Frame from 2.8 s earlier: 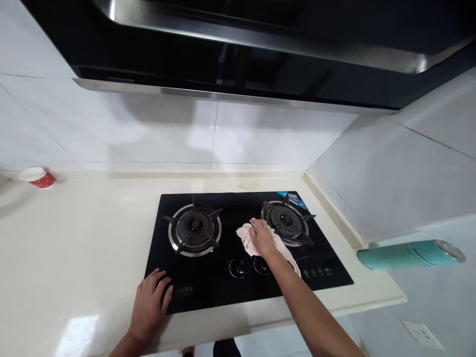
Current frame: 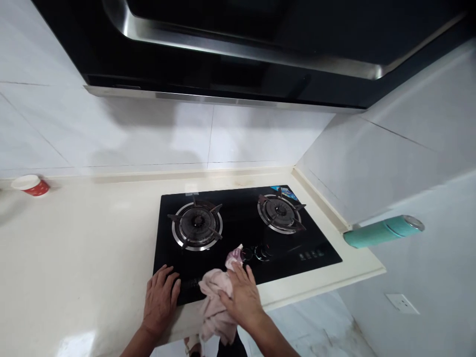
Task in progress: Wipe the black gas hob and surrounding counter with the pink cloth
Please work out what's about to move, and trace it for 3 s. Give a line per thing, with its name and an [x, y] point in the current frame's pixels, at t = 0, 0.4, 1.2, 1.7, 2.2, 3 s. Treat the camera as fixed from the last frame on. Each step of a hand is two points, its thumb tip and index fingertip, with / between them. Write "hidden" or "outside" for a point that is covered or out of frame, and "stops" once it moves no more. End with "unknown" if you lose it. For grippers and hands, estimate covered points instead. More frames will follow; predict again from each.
pink cloth: [219, 300] [248, 302] [253, 302] [308, 278] [311, 275] [297, 257]
right hand: [221, 291]/[225, 272] [249, 287]/[249, 260] [263, 267]/[268, 279] [318, 251]/[322, 250] [289, 249]/[286, 250] [252, 231]/[251, 233]

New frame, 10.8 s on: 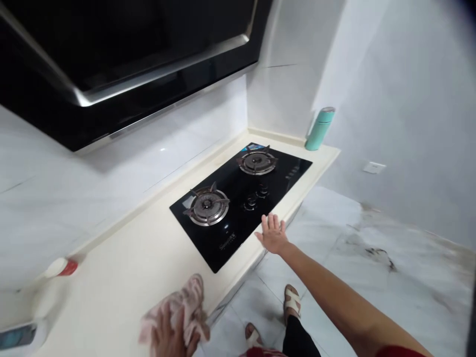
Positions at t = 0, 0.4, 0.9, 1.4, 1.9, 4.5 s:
pink cloth: [178, 312] [244, 267] [174, 356] outside [172, 324] [83, 331]
left hand: [196, 329]/[191, 305] [254, 283]/[260, 263] outside outside [172, 335]/[154, 336] [94, 307]/[85, 313]
right hand: [257, 231]/[265, 216] [260, 232]/[269, 219] [263, 233]/[271, 220] [262, 235]/[270, 221] [262, 236]/[270, 220] [220, 271]/[214, 259]

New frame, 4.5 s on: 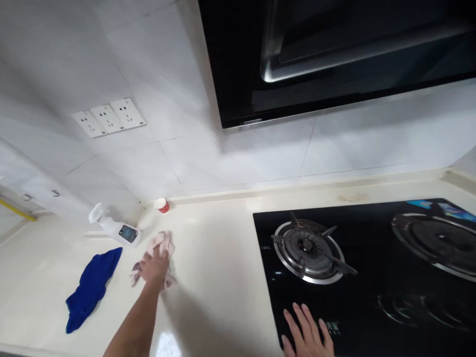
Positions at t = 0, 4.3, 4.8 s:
pink cloth: [156, 258] [80, 346] outside
left hand: [168, 248]/[161, 245] [84, 348]/[76, 352] outside

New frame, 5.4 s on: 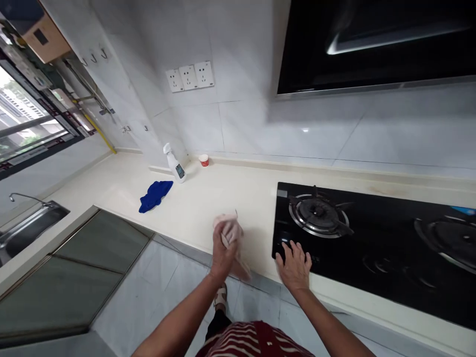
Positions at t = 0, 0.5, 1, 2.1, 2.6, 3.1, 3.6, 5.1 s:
pink cloth: [231, 238] [240, 245] [237, 250] [283, 239] [439, 310] [274, 260] [350, 295] [390, 223]
left hand: [232, 244]/[225, 225] [236, 253]/[234, 243] [219, 228]/[220, 222] [233, 234]/[234, 227] [234, 233]/[234, 226] [235, 232]/[234, 226] [235, 232]/[235, 225] [232, 237]/[233, 229]
right hand: [280, 255]/[284, 246] [272, 251]/[273, 243] [230, 270]/[228, 251] [263, 247]/[263, 232] [423, 295]/[440, 297] [258, 271]/[266, 257] [348, 310]/[337, 293] [391, 210]/[407, 209]

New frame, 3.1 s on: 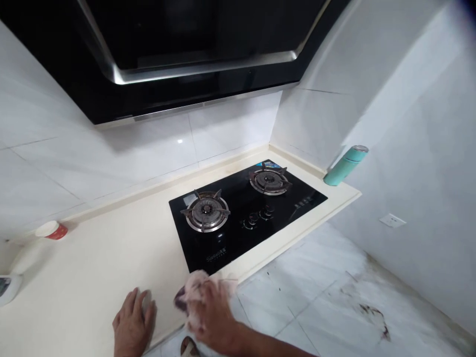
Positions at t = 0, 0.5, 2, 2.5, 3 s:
pink cloth: [201, 293] [256, 262] [245, 195] [244, 206] [240, 228]
right hand: [192, 326]/[192, 298] [261, 274]/[251, 268] [240, 187]/[246, 182] [237, 213]/[235, 210] [229, 240]/[227, 235]

